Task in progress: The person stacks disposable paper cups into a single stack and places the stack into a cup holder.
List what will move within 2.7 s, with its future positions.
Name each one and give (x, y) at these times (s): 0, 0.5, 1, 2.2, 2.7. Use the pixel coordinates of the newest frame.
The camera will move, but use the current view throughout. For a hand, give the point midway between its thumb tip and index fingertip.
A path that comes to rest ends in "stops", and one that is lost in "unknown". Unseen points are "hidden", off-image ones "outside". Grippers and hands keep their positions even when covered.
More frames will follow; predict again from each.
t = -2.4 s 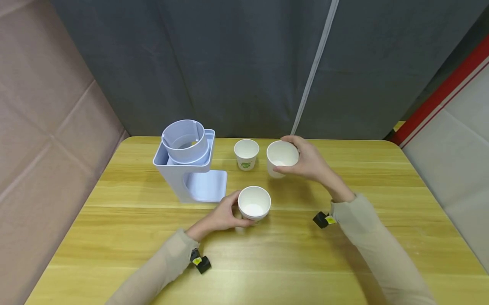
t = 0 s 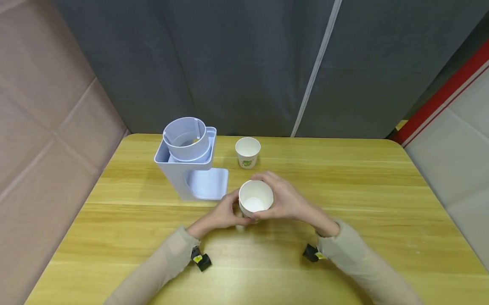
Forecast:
right hand: (251, 199) (250, 201) (250, 201) (261, 162) unknown

